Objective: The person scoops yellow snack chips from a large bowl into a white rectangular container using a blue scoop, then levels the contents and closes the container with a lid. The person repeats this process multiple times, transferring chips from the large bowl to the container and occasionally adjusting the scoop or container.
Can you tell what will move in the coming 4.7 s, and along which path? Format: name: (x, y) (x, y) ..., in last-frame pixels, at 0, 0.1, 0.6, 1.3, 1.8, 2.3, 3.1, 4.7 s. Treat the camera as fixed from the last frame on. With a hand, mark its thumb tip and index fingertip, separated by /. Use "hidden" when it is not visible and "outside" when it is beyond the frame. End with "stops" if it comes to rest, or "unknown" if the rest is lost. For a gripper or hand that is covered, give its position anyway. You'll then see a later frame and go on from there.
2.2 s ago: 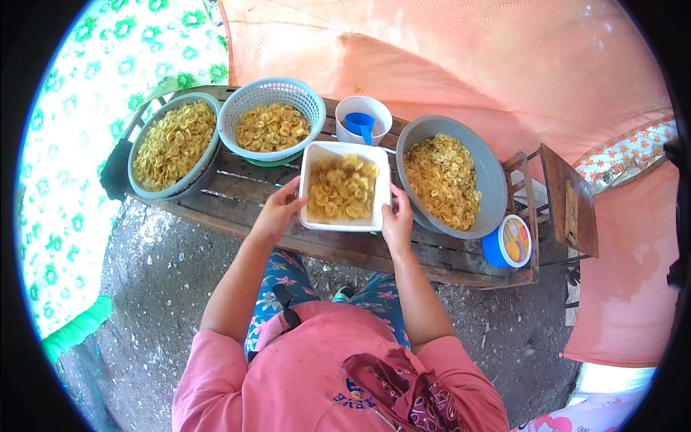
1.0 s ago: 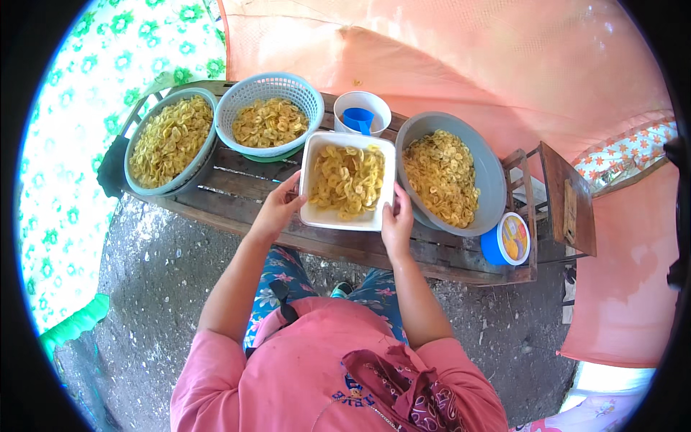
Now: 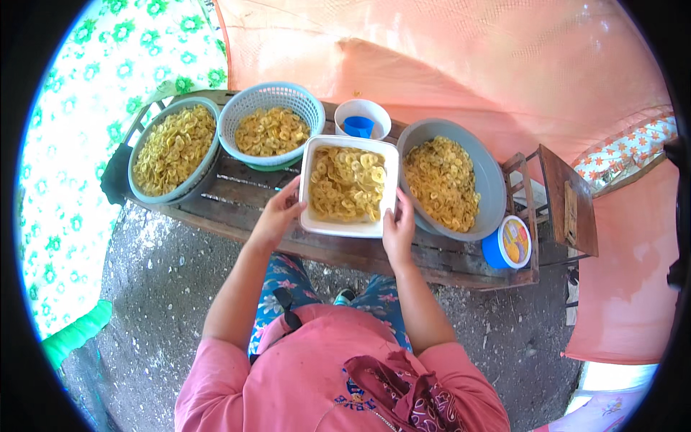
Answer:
white square plastic container: (349, 187) (347, 191) (345, 188) (347, 186) (347, 188) (348, 188) (345, 193) (312, 72)
left hand: (308, 205)/(305, 180) (309, 206)/(305, 182) (305, 204)/(302, 180) (310, 202)/(306, 177) (307, 204)/(302, 179) (307, 205)/(303, 179) (307, 206)/(303, 182) (254, 155)/(252, 149)
right hand: (388, 210)/(393, 189) (386, 210)/(393, 189) (387, 209)/(392, 189) (389, 210)/(394, 191) (387, 211)/(394, 190) (387, 211)/(395, 189) (384, 211)/(389, 190) (262, 91)/(262, 87)

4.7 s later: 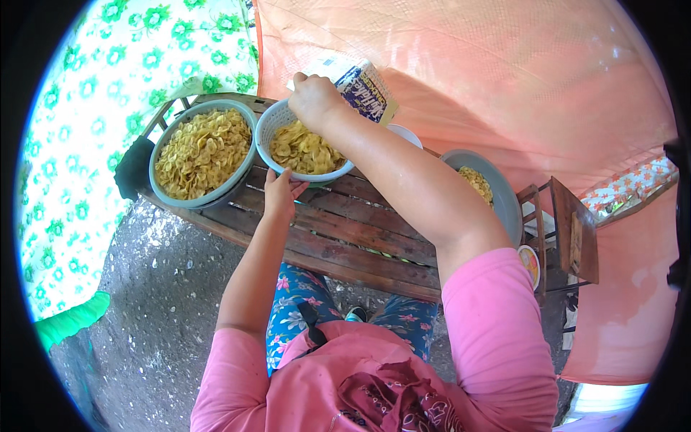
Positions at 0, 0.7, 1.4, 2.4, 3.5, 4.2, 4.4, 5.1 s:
white square plastic container: (354, 92) (367, 94) (391, 130) (385, 209) stops
handful of yellow banana chips: hidden hidden hidden (481, 230) (500, 207) (442, 195) (400, 219) (411, 219)
left hand: (288, 168)/(285, 162) (283, 165)/(282, 160) (287, 172)/(288, 171) (450, 238)/(444, 201) (483, 216)/(467, 190) (402, 185)/(391, 165) (376, 195)/(360, 187) (443, 246)/(442, 232)
right hand: (309, 106)/(308, 102) (330, 114)/(329, 112) (437, 133)/(433, 107) (456, 249)/(474, 228) (466, 222)/(480, 205) (387, 205)/(400, 170) (381, 207)/(382, 187) (447, 243)/(458, 224)

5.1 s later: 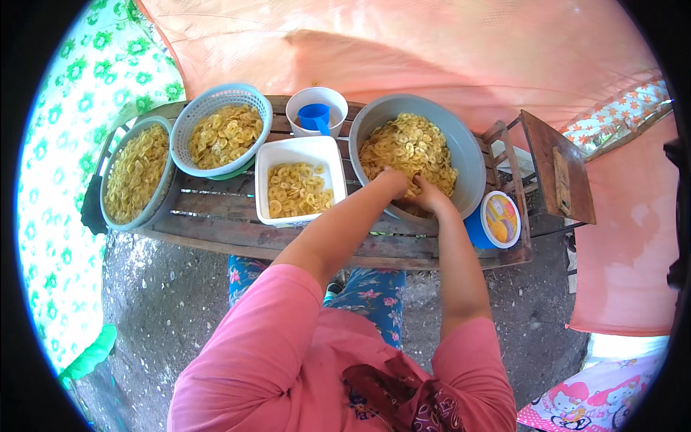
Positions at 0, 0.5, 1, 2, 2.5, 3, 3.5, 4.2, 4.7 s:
white round tub: (316, 112) (316, 112) (316, 112) (319, 114) (328, 86) (300, 108) (291, 117) stops
blue plastic scoop: (314, 118) (314, 118) (314, 118) (314, 117) (324, 81) (318, 122) (317, 160) (317, 159) (309, 158)
handful of yellow banana chips: (411, 186) (426, 165) (368, 133) hidden hidden hidden hidden hidden hidden
left hand: (397, 207)/(395, 191) (424, 177)/(421, 153) (366, 147)/(359, 116) (297, 118)/(294, 119) (295, 100)/(293, 95) (260, 116)/(260, 104) (253, 131)/(251, 115) (253, 131)/(252, 116) (253, 125)/(253, 111)
right hand: (402, 202)/(415, 178) (421, 175)/(427, 156) (372, 142)/(372, 117) (322, 116)/(326, 115) (345, 101)/(342, 94) (349, 156)/(345, 144) (353, 195)/(344, 181) (353, 192)/(345, 181) (343, 189)/(334, 181)

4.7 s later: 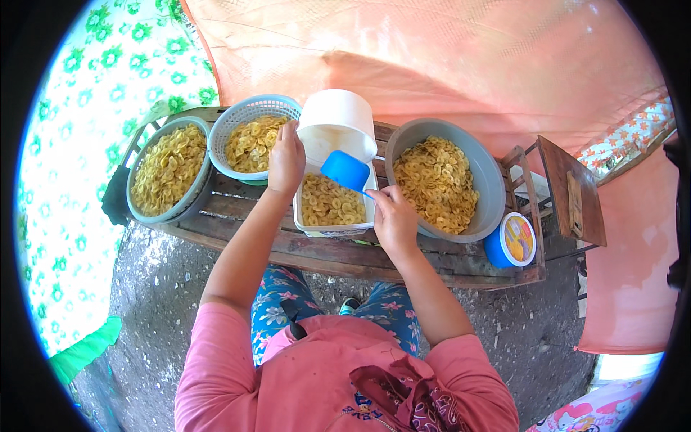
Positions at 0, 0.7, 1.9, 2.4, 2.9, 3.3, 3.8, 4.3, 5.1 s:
white round tub: (336, 127) (345, 106) (506, 189) (509, 193) stops
blue plastic scoop: (347, 172) (330, 192) (348, 182) stops
blue round tub: (499, 246) (499, 246) (499, 246) (499, 246) (499, 246) (502, 253) (497, 243) (496, 244) (515, 256)
round lid with yellow label: (518, 239) (518, 239) (518, 239) (516, 239) (515, 241) (527, 234) (518, 186) (506, 191) (513, 190)
left hand: (295, 136)/(296, 122) (311, 120)/(309, 115) (491, 238)/(478, 227) (487, 239)/(480, 229) (483, 244)/(477, 225) (499, 241)/(480, 229) (487, 259)/(477, 252) (484, 260)/(483, 261) (498, 264)/(503, 262)
right hand: (377, 203)/(370, 195) (353, 209)/(347, 196) (512, 191)/(508, 196) (511, 214)/(512, 221) (515, 207)/(513, 215) (540, 195)/(532, 209) (541, 175)/(534, 191) (516, 184)/(521, 187) (530, 253)/(527, 249)

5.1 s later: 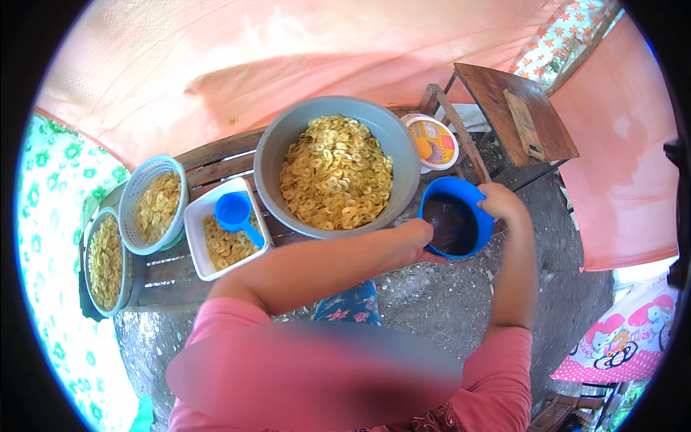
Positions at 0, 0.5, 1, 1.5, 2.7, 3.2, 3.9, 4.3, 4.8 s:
blue plastic scoop: (235, 214) (235, 214) (235, 214) (235, 214) (226, 135) (232, 149) (217, 195) (203, 226) (224, 152)
blue round tub: (456, 218) (307, 92) (218, 132) (230, 150) (207, 164) stops
left hand: (435, 237)/(445, 229) (286, 108)/(303, 104) (214, 149)/(222, 143) (231, 166)/(236, 167) (212, 240)/(202, 232) (213, 240)/(206, 232) (213, 233)/(209, 226) (212, 235)/(210, 230) (197, 248)/(199, 246)
right hand: (479, 205)/(475, 200) (382, 74)/(377, 75) (254, 107)/(253, 106) (254, 125)/(256, 117) (248, 138)/(246, 131) (248, 145)/(249, 143) (251, 190)/(247, 182) (254, 227)/(245, 223) (240, 137)/(249, 128)

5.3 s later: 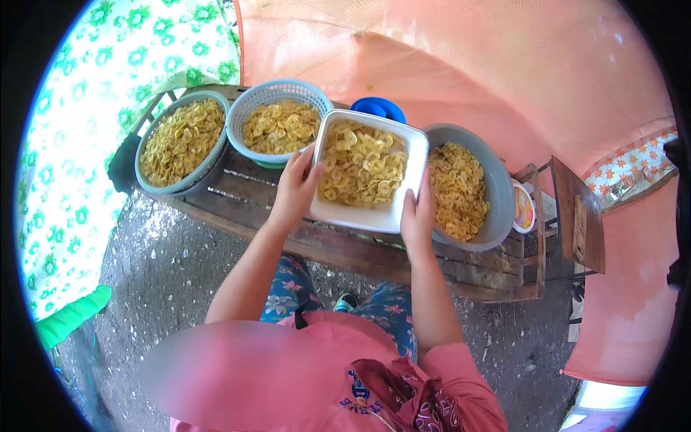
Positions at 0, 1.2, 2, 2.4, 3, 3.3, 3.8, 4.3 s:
white square plastic container: (367, 172) (356, 203) (353, 200) (351, 201) (355, 197) (350, 198) stops
left hand: (322, 165)/(317, 146) (308, 201)/(307, 185) stops
right hand: (410, 193)/(425, 166) (394, 213)/(406, 193) (391, 212)/(401, 191) stops

